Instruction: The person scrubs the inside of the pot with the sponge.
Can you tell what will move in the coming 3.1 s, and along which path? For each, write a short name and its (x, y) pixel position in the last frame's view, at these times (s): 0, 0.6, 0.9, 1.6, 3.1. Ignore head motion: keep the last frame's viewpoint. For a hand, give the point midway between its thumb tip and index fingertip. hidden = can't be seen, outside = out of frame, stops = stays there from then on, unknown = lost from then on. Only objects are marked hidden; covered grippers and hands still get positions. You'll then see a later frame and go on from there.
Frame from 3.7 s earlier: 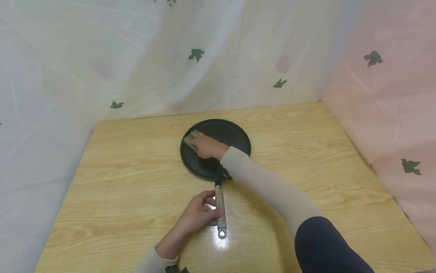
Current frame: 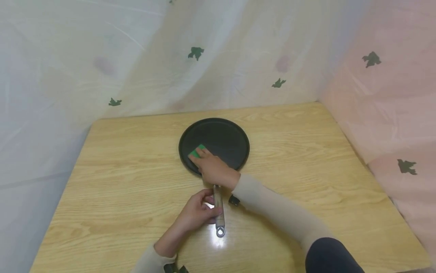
green sponge: (198, 155) (192, 153) (192, 153) (196, 146) (265, 136)
right hand: (194, 162) (188, 161) (188, 161) (193, 154) (261, 136)

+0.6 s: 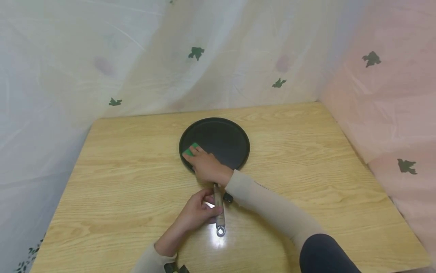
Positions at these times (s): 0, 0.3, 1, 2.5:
green sponge: (193, 152) (192, 152) (196, 146) (265, 136)
right hand: (188, 160) (189, 160) (193, 153) (261, 136)

